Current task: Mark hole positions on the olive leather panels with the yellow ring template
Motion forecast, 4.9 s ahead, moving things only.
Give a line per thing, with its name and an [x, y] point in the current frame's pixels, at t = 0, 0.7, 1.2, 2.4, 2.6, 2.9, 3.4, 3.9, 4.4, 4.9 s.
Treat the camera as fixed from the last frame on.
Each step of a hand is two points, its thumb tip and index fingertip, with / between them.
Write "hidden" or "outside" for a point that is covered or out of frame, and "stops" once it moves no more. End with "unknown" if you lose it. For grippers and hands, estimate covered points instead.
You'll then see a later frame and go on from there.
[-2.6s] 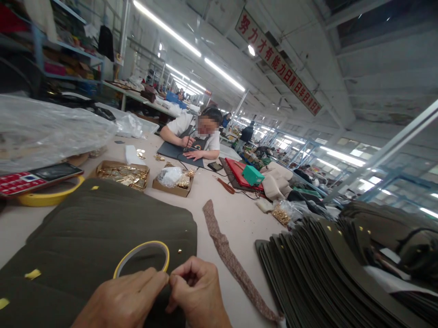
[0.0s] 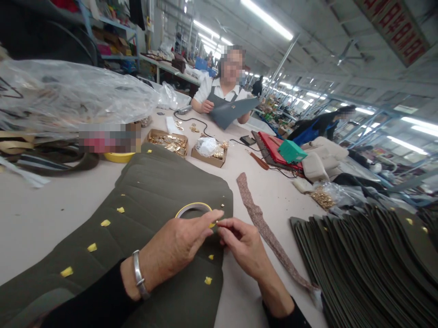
yellow tape roll ring: [194, 218] hidden hidden [180, 199] [180, 198] [180, 198] [195, 214] [192, 216] [203, 222] [191, 216]
right hand: [221, 233]/[216, 233] [220, 237]/[214, 240] [225, 221]/[222, 225] [219, 224]/[215, 227] [219, 223]/[216, 224] [213, 245]/[209, 254] [219, 229]/[211, 226] [220, 231]/[217, 236] [226, 223]/[226, 229] [222, 237]/[223, 243]

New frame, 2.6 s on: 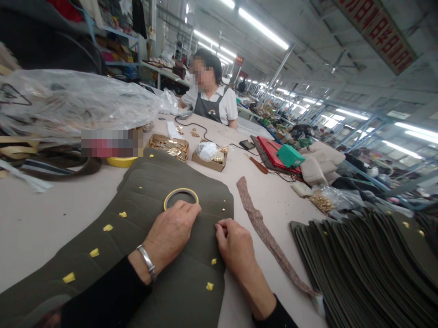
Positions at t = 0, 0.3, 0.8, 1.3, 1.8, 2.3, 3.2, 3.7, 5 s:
yellow tape roll ring: [181, 202] [181, 203] [196, 219] [194, 221] [205, 227] [192, 221] [179, 198] [186, 207] [199, 223]
left hand: [192, 215]/[197, 218] [193, 216]/[198, 219] [208, 231]/[219, 213] [209, 235]/[208, 244] [214, 243]/[214, 255] [202, 239]/[206, 245] [190, 210]/[194, 213] [197, 218]/[202, 216] [212, 239]/[212, 246]
right hand: [220, 227]/[217, 229] [214, 251]/[211, 259] [221, 233]/[213, 231] [221, 235]/[218, 241] [227, 228]/[227, 234] [223, 242]/[224, 248] [224, 240]/[219, 245] [224, 265]/[220, 273] [227, 230]/[225, 235]

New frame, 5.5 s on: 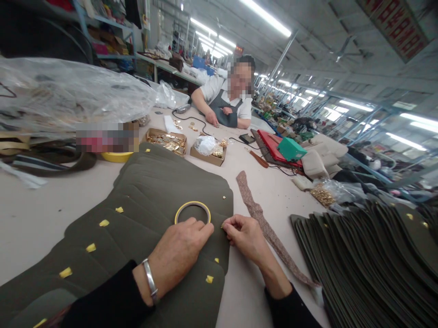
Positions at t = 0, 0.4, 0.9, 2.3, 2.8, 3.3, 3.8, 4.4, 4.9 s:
yellow tape roll ring: [192, 216] [190, 205] [184, 197] [198, 212] [186, 206] [185, 210] [185, 209] [186, 208] [195, 215]
small yellow tape piece: [224, 226] [224, 224] [221, 224] [222, 252] stops
small yellow tape piece: hidden hidden hidden hidden [230, 213] [226, 226] [221, 229] [220, 235] [220, 240]
left hand: [200, 235]/[206, 241] [201, 222]/[204, 225] [195, 209]/[199, 212] [212, 228]/[209, 240] [206, 223]/[205, 227] [201, 222]/[203, 225] [201, 223]/[203, 225] [202, 221]/[204, 226] [207, 227]/[219, 210]
right hand: [225, 226]/[224, 231] [229, 223]/[228, 221] [223, 227]/[220, 228] [220, 226]/[219, 235] [231, 212]/[231, 216] [227, 224]/[228, 228] [225, 231]/[221, 234] [225, 230]/[220, 233] [224, 226]/[218, 222]

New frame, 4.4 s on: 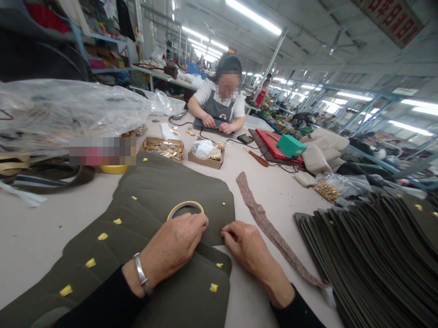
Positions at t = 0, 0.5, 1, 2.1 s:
yellow tape roll ring: [185, 215] [194, 221] [196, 221] hidden
left hand: [202, 227]/[204, 232] [207, 233]/[218, 214] [208, 237]/[217, 223] unknown
right hand: [227, 234]/[223, 238] [224, 231]/[218, 227] [220, 237]/[211, 240] [235, 210]/[233, 218]

